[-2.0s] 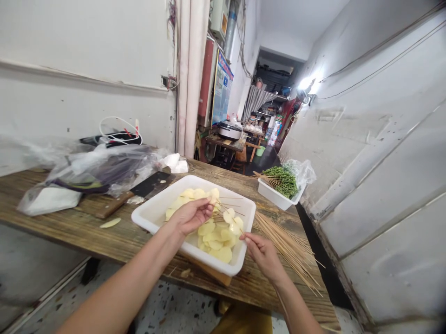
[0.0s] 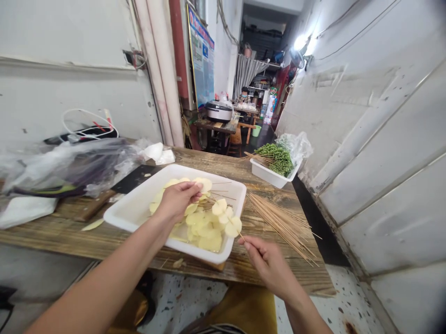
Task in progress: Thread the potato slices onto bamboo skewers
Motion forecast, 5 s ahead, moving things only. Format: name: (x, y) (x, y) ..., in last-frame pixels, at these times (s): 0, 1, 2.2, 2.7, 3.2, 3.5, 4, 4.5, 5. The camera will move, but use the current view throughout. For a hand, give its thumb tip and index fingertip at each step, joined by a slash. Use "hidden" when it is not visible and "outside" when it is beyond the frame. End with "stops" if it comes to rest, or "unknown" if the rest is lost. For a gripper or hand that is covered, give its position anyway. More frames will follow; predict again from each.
bamboo skewer with potato slices: (226, 217) (225, 217) (228, 213) (224, 209) (215, 178) (203, 183) (209, 184) (205, 186) (201, 191)
thin potato slice: (203, 186) (205, 188) (206, 189) (208, 192) (209, 159) (196, 163) (200, 157) (194, 159) (188, 161)
left hand: (206, 185)/(201, 186) (207, 186)/(204, 191) (204, 190)/(203, 192) (207, 192)/(206, 196) (215, 190)/(219, 191) (210, 189)/(214, 183) (209, 187)/(215, 184) (206, 184)/(210, 182) (200, 173)/(204, 169)
right hand: (246, 245)/(237, 246) (243, 243)/(232, 240) (249, 235)/(240, 236) (246, 232)/(238, 234) (224, 210)/(216, 214) (213, 214)/(206, 219) (217, 211)/(212, 223) (215, 212)/(210, 222) (213, 213)/(209, 224)

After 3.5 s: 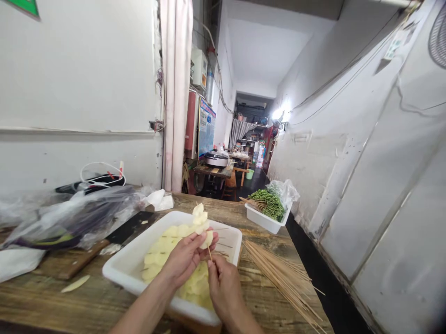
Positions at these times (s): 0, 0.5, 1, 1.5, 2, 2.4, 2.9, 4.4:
bamboo skewer with potato slices: (203, 228) (208, 229) (205, 232) (201, 237) (199, 240) (199, 239) (217, 229) (225, 259)
thin potato slice: (199, 211) (203, 205) (198, 207) (192, 209) (189, 211) (189, 209) (213, 218) (218, 249)
left hand: (209, 234)/(212, 228) (209, 232)/(213, 229) (206, 229)/(209, 227) (202, 219)/(205, 216) (188, 207)/(193, 205) (186, 203)/(191, 201) (197, 211)/(204, 208) (198, 222)/(195, 222)
right hand: (210, 261)/(203, 267) (214, 257)/(208, 271) (212, 258)/(206, 271) (210, 259)/(205, 273) (208, 261)/(204, 274) (208, 261)/(204, 273) (223, 254)/(216, 265) (240, 279)/(239, 298)

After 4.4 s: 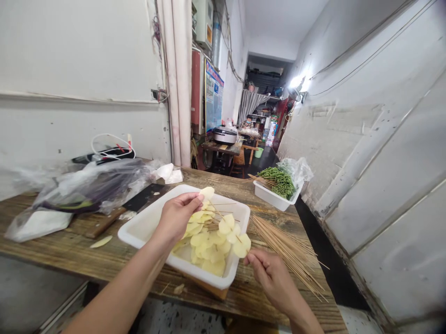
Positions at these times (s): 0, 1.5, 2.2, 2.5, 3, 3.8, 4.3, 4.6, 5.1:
bamboo skewer with potato slices: (234, 235) (231, 236) (223, 227) (224, 221) (247, 214) (250, 217) (250, 217) (251, 218) (247, 223)
thin potato slice: (227, 225) (224, 225) (217, 218) (220, 214) (245, 208) (248, 211) (248, 211) (249, 212) (244, 217)
thin potato slice: (207, 194) (207, 202) (208, 202) (214, 204) (242, 198) (245, 200) (244, 201) (246, 202) (241, 207)
thin potato slice: hidden hidden hidden hidden hidden (225, 233) (226, 248) hidden hidden
thin potato slice: hidden hidden hidden hidden hidden hidden hidden (225, 243) (222, 229)
left hand: (206, 197)/(203, 196) (202, 201)/(200, 202) (208, 200)/(211, 194) (208, 202)/(213, 197) (213, 270)/(226, 254) (226, 231)/(230, 230) (214, 264)/(220, 252) (225, 244)/(221, 243) (224, 224)/(224, 221)
right hand: (250, 255)/(247, 271) (246, 258)/(240, 267) (235, 249)/(230, 261) (238, 245)/(232, 254) (255, 244)/(249, 250) (260, 248)/(253, 254) (260, 247)/(253, 252) (260, 247)/(254, 253) (259, 254)/(252, 260)

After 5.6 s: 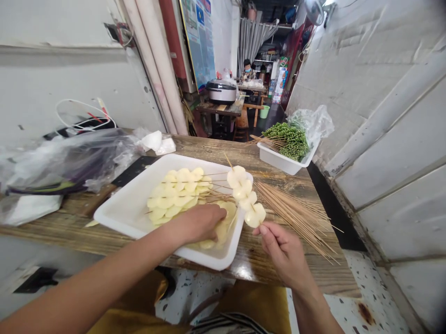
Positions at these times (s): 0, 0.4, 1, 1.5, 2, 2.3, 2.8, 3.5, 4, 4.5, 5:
bamboo skewer with potato slices: (246, 196) (250, 197) (235, 216) (225, 217) (226, 216) (225, 216) (224, 213) (223, 213) (223, 211) (225, 216) (227, 212)
thin potato slice: (242, 189) (246, 189) (230, 209) (220, 210) (221, 209) (221, 209) (220, 205) (219, 206) (219, 206) (220, 211) (222, 207)
thin potato slice: (237, 177) (241, 177) (222, 198) (214, 199) (214, 198) (214, 198) (213, 194) (211, 196) (211, 196) (212, 200) (214, 197)
thin potato slice: (223, 223) (219, 222) (201, 178) (198, 176) (198, 176) (199, 176) (203, 179) stops
left hand: (214, 236)/(222, 222) (225, 215)/(211, 221) (203, 178)/(202, 180) (198, 176)/(194, 176) (198, 176)/(194, 174) (199, 177)/(196, 175) (204, 179)/(203, 180) (196, 179)/(195, 178) (194, 177)/(195, 177) (196, 176)/(198, 176) (197, 181)/(194, 181)
right hand: (262, 230)/(254, 234) (265, 233)/(258, 238) (258, 248)/(251, 260) (246, 248)/(239, 259) (245, 246)/(238, 257) (246, 247)/(239, 257) (244, 243)/(239, 257) (246, 244)/(241, 254) (246, 241)/(244, 254) (248, 246)/(242, 259) (251, 245)/(241, 247)

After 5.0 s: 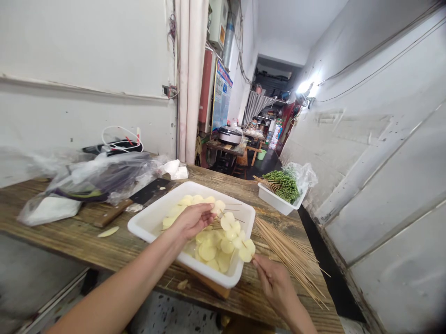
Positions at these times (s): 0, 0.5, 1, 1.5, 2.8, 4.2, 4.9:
bamboo skewer with potato slices: (236, 235) (237, 233) (238, 231) (237, 218) (211, 197) (195, 188) (192, 192)
thin potato slice: (233, 230) (234, 229) (235, 228) (236, 215) hidden hidden hidden
thin potato slice: (228, 221) (229, 220) (229, 220) (232, 206) hidden hidden hidden
thin potato slice: (219, 208) (219, 207) (221, 208) (227, 197) (194, 188) (180, 173) (175, 178)
left hand: (214, 207)/(213, 206) (215, 204)/(213, 204) (216, 207)/(215, 206) (211, 200)/(215, 200) (186, 198)/(180, 191) (198, 191)/(203, 191) (194, 190)/(197, 189)
right hand: (255, 264)/(245, 268) (255, 261)/(247, 270) (256, 258)/(245, 258) (252, 243)/(248, 254) (234, 209)/(233, 217) (215, 213)/(210, 221) (215, 214)/(209, 223)

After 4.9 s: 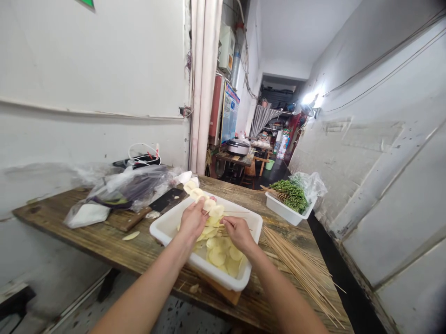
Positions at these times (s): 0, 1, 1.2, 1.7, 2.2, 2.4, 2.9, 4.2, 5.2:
round potato slice: hidden hidden hidden hidden (232, 244) (233, 231) (231, 227) (229, 225) (228, 223)
bare bamboo skewer: hidden hidden hidden (291, 262) (296, 255) (260, 257) (242, 250) (243, 249) (243, 243)
left hand: (206, 197)/(208, 197) (231, 254)/(230, 249) (224, 263)/(226, 253) (218, 270)/(217, 256) (234, 244)/(230, 245) (234, 231)/(230, 234) (233, 226)/(227, 232) (231, 224)/(227, 226) (227, 221)/(226, 221)
right hand: (224, 220)/(219, 228) (279, 257)/(281, 258) (285, 270)/(287, 272) (290, 266)/(291, 272) (295, 257)/(291, 256) (268, 266)/(261, 262) (247, 259)/(237, 260) (239, 242)/(231, 242) (240, 241)/(235, 246)

